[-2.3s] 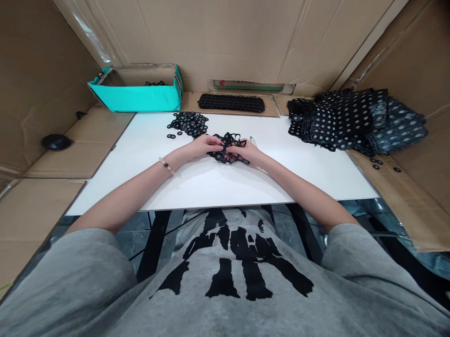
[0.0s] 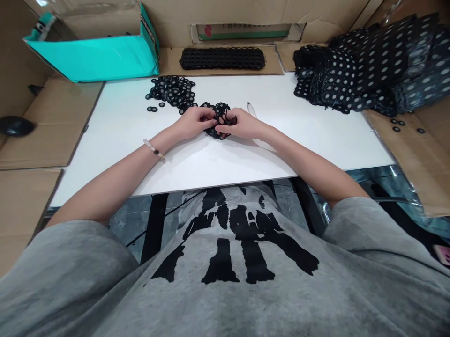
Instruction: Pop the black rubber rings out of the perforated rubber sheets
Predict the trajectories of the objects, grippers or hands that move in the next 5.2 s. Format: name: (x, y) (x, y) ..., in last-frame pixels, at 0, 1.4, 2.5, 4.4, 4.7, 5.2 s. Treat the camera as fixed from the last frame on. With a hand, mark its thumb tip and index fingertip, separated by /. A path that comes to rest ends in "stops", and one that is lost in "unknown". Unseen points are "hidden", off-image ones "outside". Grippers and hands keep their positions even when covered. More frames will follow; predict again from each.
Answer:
left hand: (216, 124)/(211, 125) (219, 124)/(213, 125) (216, 124)/(212, 126) (219, 121)/(214, 116) stops

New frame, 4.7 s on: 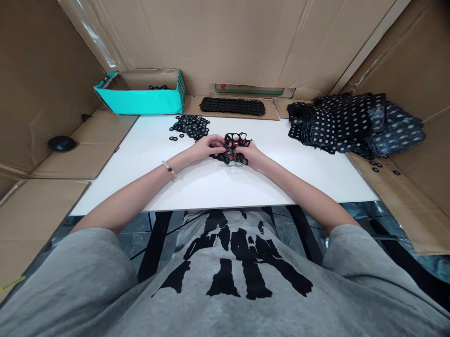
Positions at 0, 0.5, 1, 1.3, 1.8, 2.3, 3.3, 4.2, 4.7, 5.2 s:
left hand: (228, 153)/(224, 146) (229, 153)/(227, 146) (229, 152)/(225, 149) (228, 152)/(222, 149) (229, 155)/(221, 153) stops
right hand: (230, 152)/(234, 145) (232, 152)/(231, 146) (231, 152)/(232, 143) (232, 151)/(232, 142) (230, 155)/(231, 149) (229, 153)/(231, 149) (227, 156)/(229, 150) (227, 161)/(227, 152) stops

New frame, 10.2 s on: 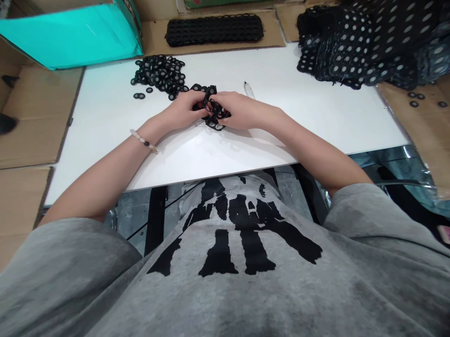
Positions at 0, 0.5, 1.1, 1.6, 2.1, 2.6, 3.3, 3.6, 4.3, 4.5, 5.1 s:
right hand: (216, 123)/(210, 115) (216, 123)/(210, 116) (216, 123)/(212, 118) (216, 123)/(212, 120) (217, 123)/(211, 120) (216, 123)/(209, 119) (216, 123)/(210, 120) (214, 118)/(212, 118) (209, 113)/(209, 113) (211, 114)/(208, 114) (212, 116)/(211, 117)

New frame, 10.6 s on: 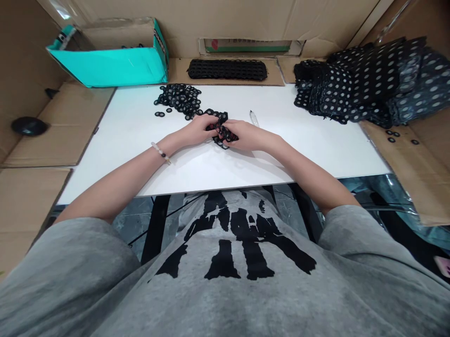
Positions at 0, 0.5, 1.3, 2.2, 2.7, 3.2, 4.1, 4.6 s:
black perforated rubber sheet: (223, 130) (223, 130) (223, 130) (227, 125) (226, 127) (221, 121) (218, 124) hidden
left hand: (216, 133)/(212, 132) (217, 133)/(212, 132) (216, 133)/(212, 132) (227, 124)/(222, 123) (224, 123)/(217, 120) (182, 105)/(180, 106) (213, 109)/(207, 115) (177, 83)/(172, 94)
right hand: (224, 143)/(223, 140) (225, 143)/(223, 141) (222, 145)/(221, 141) (216, 120)/(227, 121) (222, 126)/(236, 121) (226, 120)/(232, 112) (212, 120)/(219, 117) unknown

